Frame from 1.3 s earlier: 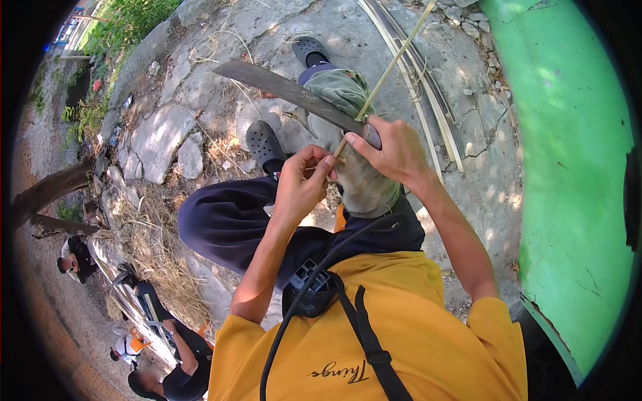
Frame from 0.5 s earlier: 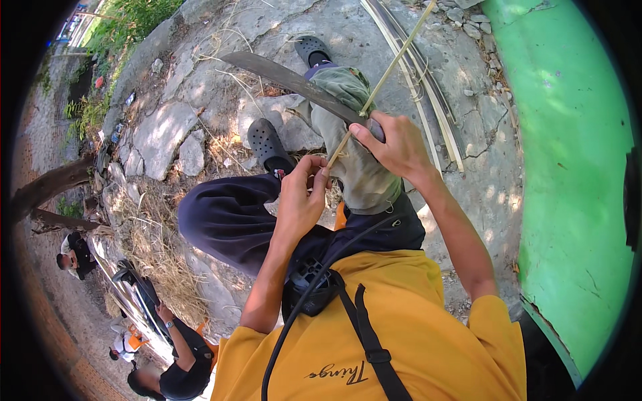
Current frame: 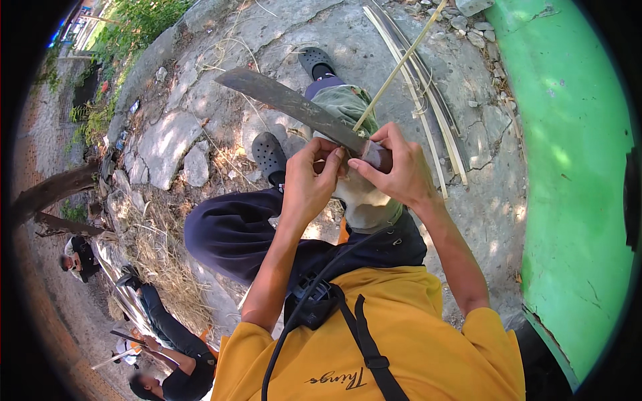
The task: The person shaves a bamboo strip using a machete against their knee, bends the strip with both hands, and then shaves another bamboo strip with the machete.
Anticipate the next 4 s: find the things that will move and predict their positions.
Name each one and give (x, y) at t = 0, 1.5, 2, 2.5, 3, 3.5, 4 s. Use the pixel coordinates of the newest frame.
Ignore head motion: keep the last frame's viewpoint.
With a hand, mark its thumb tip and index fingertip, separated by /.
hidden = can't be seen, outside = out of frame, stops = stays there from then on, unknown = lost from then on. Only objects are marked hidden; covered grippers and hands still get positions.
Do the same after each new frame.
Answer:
long dark-bladed machete: (304, 110) (287, 121) (306, 97) (292, 119) (291, 118) (293, 126) (300, 109)
thin pale bamboo strip: (361, 120) (350, 124) (359, 124) (349, 119) (350, 120) (349, 128) (352, 119)
left hand: (339, 150)/(340, 153) (327, 157)/(328, 165) (325, 168)/(325, 172) (331, 151)/(332, 157) (332, 153)/(332, 156) (332, 144)/(333, 146) (328, 160)/(329, 164)
right hand: (354, 161)/(376, 137) (333, 156)/(362, 140) (354, 145)/(377, 134) (344, 152)/(370, 136) (342, 151)/(367, 135) (342, 153)/(368, 138) (346, 144)/(370, 132)

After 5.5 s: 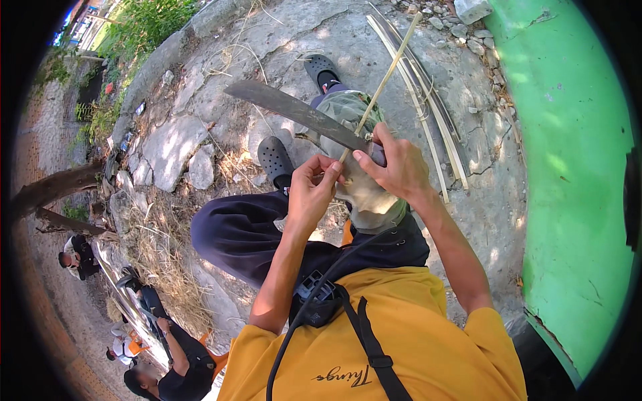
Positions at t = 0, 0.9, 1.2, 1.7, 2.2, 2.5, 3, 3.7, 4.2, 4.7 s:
long dark-bladed machete: (307, 115) (306, 109) (306, 114) (305, 117) (320, 99) (309, 120) (306, 120) (316, 131) (300, 146) (307, 134)
thin pale bamboo strip: (345, 154) (341, 152) (345, 150) (339, 159) (340, 167) (339, 163) (332, 173) (350, 162) (333, 181) (334, 177)
left hand: (337, 160)/(339, 165) (337, 162)/(343, 178) (343, 157)/(340, 175) (335, 170)/(334, 185) (329, 189)/(328, 205) (331, 176)/(331, 193) (325, 186)/(325, 201) (350, 165)/(352, 175) (330, 187)/(333, 198) (330, 179)/(335, 192)
right hand: (356, 149)/(379, 139) (352, 147)/(373, 136) (354, 149)/(376, 138) (353, 149)/(374, 138) (363, 139)/(382, 134) (358, 150)/(378, 140) (351, 150)/(374, 141) (362, 165)/(385, 156) (344, 175)/(368, 167) (349, 168)/(371, 161)

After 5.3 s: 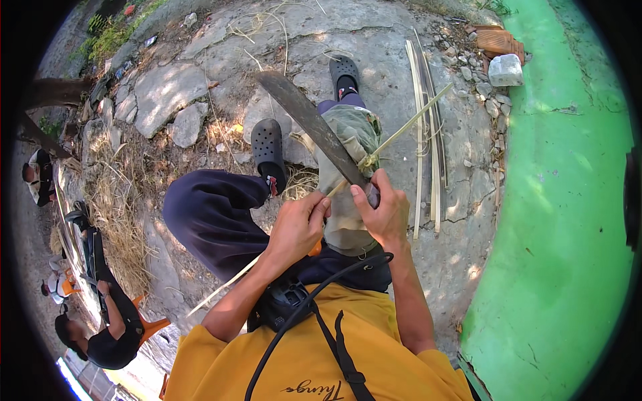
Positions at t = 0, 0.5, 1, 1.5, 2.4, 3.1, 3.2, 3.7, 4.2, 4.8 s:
long dark-bladed machete: (322, 134) (324, 134) (338, 131) (324, 134) (310, 141) (333, 126) (333, 126) (326, 133) (325, 128) (340, 119)
thin pale bamboo strip: (332, 193) (329, 197) (337, 201) (349, 183) (315, 221) (342, 191) (341, 192) (344, 181) (348, 184) (337, 201)
left hand: (325, 196)/(323, 210) (327, 199)/(323, 211) (334, 205)/(331, 218) (350, 184)/(345, 201) (305, 234)/(300, 250) (342, 193)/(337, 198) (340, 191)/(335, 194) (350, 185)/(342, 185) (347, 180)/(336, 183) (336, 198)/(325, 204)
right hand: (351, 183)/(372, 185) (359, 183)/(378, 184) (368, 184)/(386, 186) (359, 182)/(379, 184) (347, 184)/(367, 182) (366, 179)/(382, 179) (366, 179)/(382, 180) (362, 183)/(380, 183) (357, 182)/(376, 182) (367, 176)/(381, 175)

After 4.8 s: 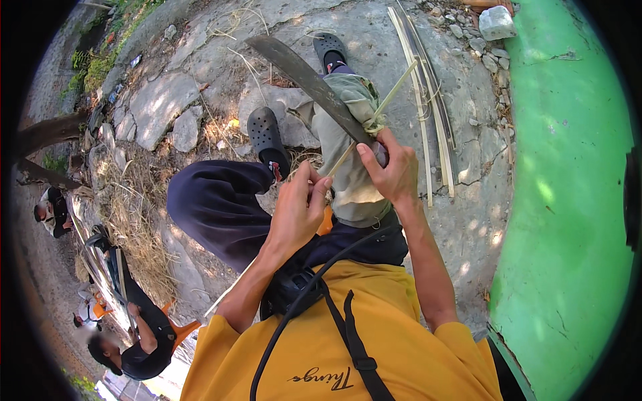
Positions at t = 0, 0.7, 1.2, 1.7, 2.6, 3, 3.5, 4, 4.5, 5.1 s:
long dark-bladed machete: (320, 92) (322, 93) (327, 97) (328, 94) (331, 100) (384, 92) (421, 121) (372, 119) (321, 120) (307, 103)
thin pale bamboo strip: (330, 174) (330, 175) (333, 174) (321, 183) (310, 185) (305, 190) (343, 172) (339, 175) (341, 166) (339, 141)
left hand: (328, 171)/(318, 179) (328, 175)/(318, 182) (333, 173)/(323, 182) (320, 184)/(308, 187) (307, 187)/(297, 191) (299, 194)/(288, 197) (339, 174)/(327, 172) (339, 174)/(328, 175) (343, 165)/(334, 164) (341, 142)/(331, 144)
right hand: (357, 144)/(374, 141) (358, 142)/(375, 143) (362, 145)/(377, 144) (364, 141)/(379, 144) (366, 148)/(383, 148) (400, 146)/(416, 156) (419, 187)/(418, 191) (390, 182)/(398, 180) (362, 168)/(379, 164) (352, 142)/(374, 142)

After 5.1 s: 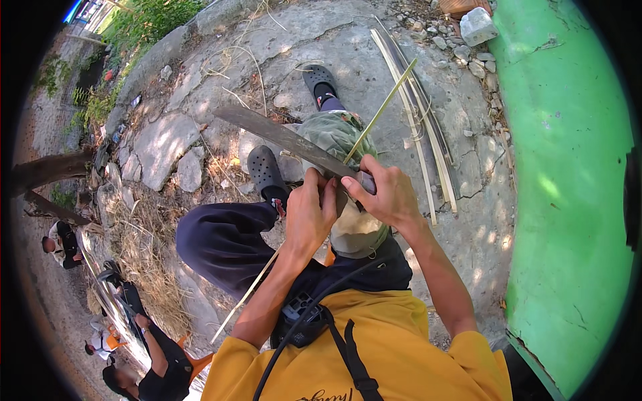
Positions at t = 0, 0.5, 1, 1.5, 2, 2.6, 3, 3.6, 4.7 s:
long dark-bladed machete: (297, 144) (295, 136) (282, 150) (292, 131) (291, 129) (286, 145) (281, 153) (286, 138) (284, 145)
thin pale bamboo strip: (331, 178) (325, 177) (317, 189) (310, 204) (318, 202) (324, 184) (321, 187) (317, 192) (314, 197)
left hand: (334, 179)/(324, 182) (329, 176)/(319, 182) (318, 190)/(308, 196) (309, 205)/(309, 214) (319, 201)/(321, 222) (324, 178)/(326, 196) unknown
right hand: (343, 178)/(365, 174) (341, 171)/(360, 172) (326, 183)/(347, 177) (338, 171)/(356, 174) (330, 171)/(351, 169) (336, 182)/(361, 180) (329, 186)/(354, 183) (329, 179)/(353, 183) (333, 181)/(356, 182)

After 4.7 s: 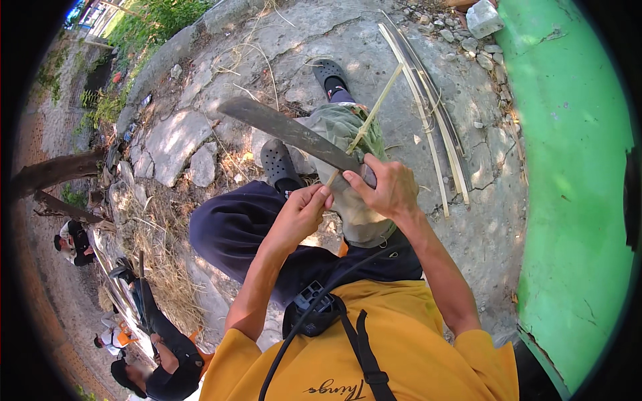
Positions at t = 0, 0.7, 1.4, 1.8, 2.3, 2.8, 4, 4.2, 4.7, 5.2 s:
thin pale bamboo strip: (328, 184) (329, 185) (327, 185) (326, 185) (329, 186) (332, 180) (334, 180) (340, 176) (338, 175) (338, 187)
left hand: (328, 185)/(327, 206) (325, 186)/(326, 204) (324, 185)/(325, 204) (322, 186)/(323, 203) (326, 187)/(326, 206) (330, 181)/(330, 201) (334, 182)/(335, 200) (343, 176)/(344, 195) (338, 170)/(337, 186) (337, 189)/(336, 206)

